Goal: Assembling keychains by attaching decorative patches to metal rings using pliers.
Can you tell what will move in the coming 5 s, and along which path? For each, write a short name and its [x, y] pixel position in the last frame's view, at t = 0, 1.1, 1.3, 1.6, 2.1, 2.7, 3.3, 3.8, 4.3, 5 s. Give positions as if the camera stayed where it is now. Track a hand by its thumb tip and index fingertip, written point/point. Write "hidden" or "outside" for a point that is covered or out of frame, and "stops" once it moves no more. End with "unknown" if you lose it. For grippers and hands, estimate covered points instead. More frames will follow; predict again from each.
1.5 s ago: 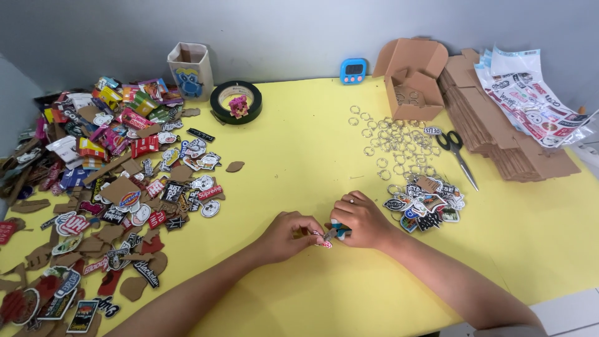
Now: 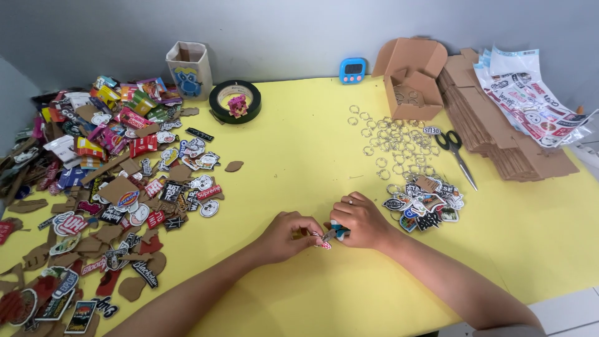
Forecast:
blue-handled pliers: [337, 231] [337, 232] [337, 231] [336, 231] [336, 231] [337, 231] [337, 231] [338, 230] [337, 216] [346, 210]
red and white patch keychain: [322, 242] [323, 243] [323, 242] [322, 242] [322, 241] [323, 242] [323, 242] [323, 241] [312, 212] [317, 222]
left hand: [323, 243]/[323, 241] [323, 242]/[323, 241] [323, 242]/[323, 240] [324, 242]/[324, 240] [323, 240]/[324, 239] [323, 241]/[323, 239] [324, 241]/[325, 240] [323, 240]/[325, 238] [311, 214]/[311, 210] [314, 220]/[325, 214]
right hand: [340, 223]/[332, 220] [342, 224]/[334, 223] [339, 224]/[332, 220] [339, 222]/[333, 220] [338, 224]/[334, 221] [338, 223]/[334, 220] [340, 221]/[333, 220] [340, 223]/[335, 220] [330, 225]/[330, 209] [321, 225]/[321, 226]

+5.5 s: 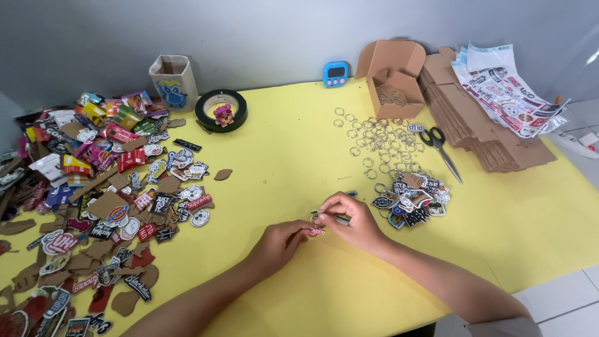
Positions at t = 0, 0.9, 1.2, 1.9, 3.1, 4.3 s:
red and white patch keychain: [315, 229] [344, 195] [352, 203] hidden hidden hidden
left hand: [309, 232]/[316, 232] [311, 240]/[318, 239] [310, 242]/[314, 243] [259, 233]/[263, 230] [157, 212]/[149, 197] [295, 214]/[292, 204]
right hand: [321, 221]/[321, 212] [356, 193]/[352, 177] [377, 176]/[374, 163] [372, 187]/[365, 185] [375, 199]/[368, 187] [347, 182]/[343, 174]

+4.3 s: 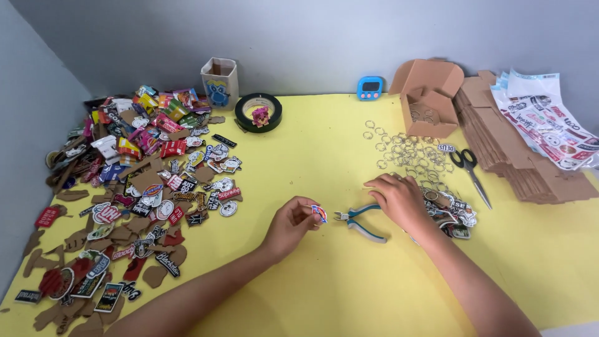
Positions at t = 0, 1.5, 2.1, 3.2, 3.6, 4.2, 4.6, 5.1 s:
blue and red oval logo patch: [318, 213] [324, 223] stops
thin metal needle: [369, 186] [324, 218] [323, 221] [332, 223] [326, 224] [367, 201] [377, 186] [375, 184]
left hand: [318, 217]/[317, 206] [323, 224]/[320, 221] [325, 225]/[320, 223] [325, 228]/[319, 226] [325, 230]/[320, 227] [320, 223]/[324, 217] [321, 226]/[324, 220] [322, 229]/[325, 223]
right hand: [372, 193]/[369, 185] [335, 223]/[337, 223] [331, 229]/[327, 227] [339, 228]/[342, 229] [334, 230]/[336, 232] [372, 207]/[370, 207] [381, 193]/[381, 189] [412, 175]/[409, 170]

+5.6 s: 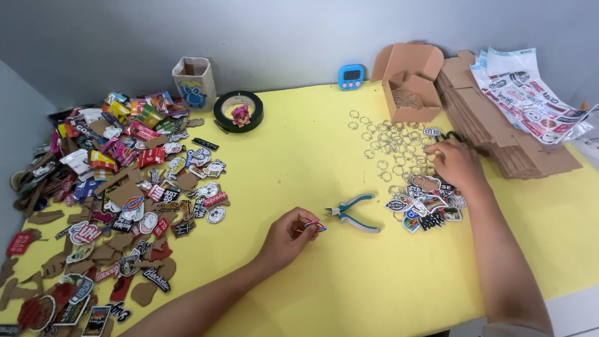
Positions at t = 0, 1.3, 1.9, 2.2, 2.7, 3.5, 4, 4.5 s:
metal key ring with chain: hidden hidden hidden [435, 163] [422, 154] [334, 218] [327, 225] [327, 226]
left hand: [315, 228]/[317, 223] [313, 226]/[316, 225] [314, 227]/[317, 226] [315, 228]/[316, 223] [313, 227]/[317, 220] [321, 235]/[324, 228] stops
right hand: [436, 158]/[427, 153] [434, 160]/[436, 159] [434, 161]/[435, 161] [434, 161]/[436, 163] [432, 152]/[428, 152] [342, 209]/[342, 211] [334, 221]/[334, 223] [334, 222]/[334, 224]

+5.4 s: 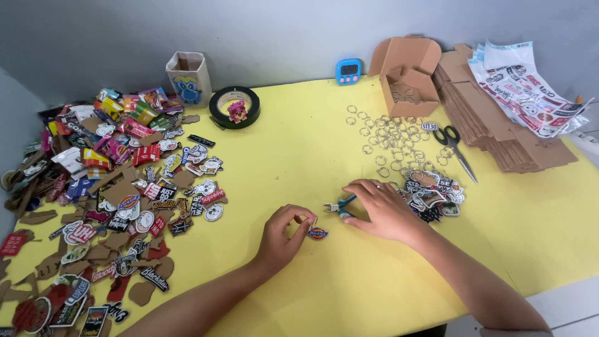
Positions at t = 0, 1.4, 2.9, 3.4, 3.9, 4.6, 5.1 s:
blue-handled pliers: [344, 208] [340, 220] [340, 219] [340, 219] [340, 220] [335, 222] [337, 224]
right hand: [346, 220]/[346, 191] [340, 232]/[338, 213] [337, 232]/[338, 212] [339, 231]/[340, 211] [339, 231]/[340, 212] [332, 232]/[336, 214] [334, 228]/[339, 213]

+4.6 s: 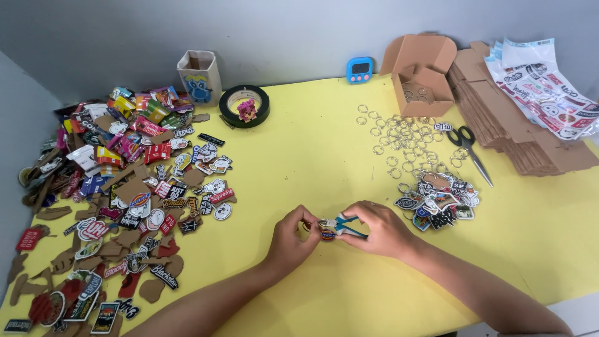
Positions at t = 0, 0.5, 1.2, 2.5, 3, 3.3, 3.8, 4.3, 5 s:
blue-handled pliers: [343, 226] [345, 228] [349, 212] [349, 205] stops
metal key ring with chain: [316, 225] [314, 227] [321, 224] [327, 227] [335, 243] [337, 243] [330, 231] stops
left hand: [315, 226]/[316, 227] [319, 228]/[315, 230] [322, 222]/[325, 222] [331, 232]/[322, 216] [332, 245]/[332, 226] [332, 246]/[334, 225] [328, 235]/[324, 228] [331, 238]/[324, 225] [329, 233]/[323, 222]
right hand: [340, 235]/[345, 217] [342, 231]/[348, 216] [344, 223]/[349, 201] [334, 228]/[331, 224] [333, 243]/[336, 231] [333, 248]/[340, 235] [334, 231]/[331, 227] stops

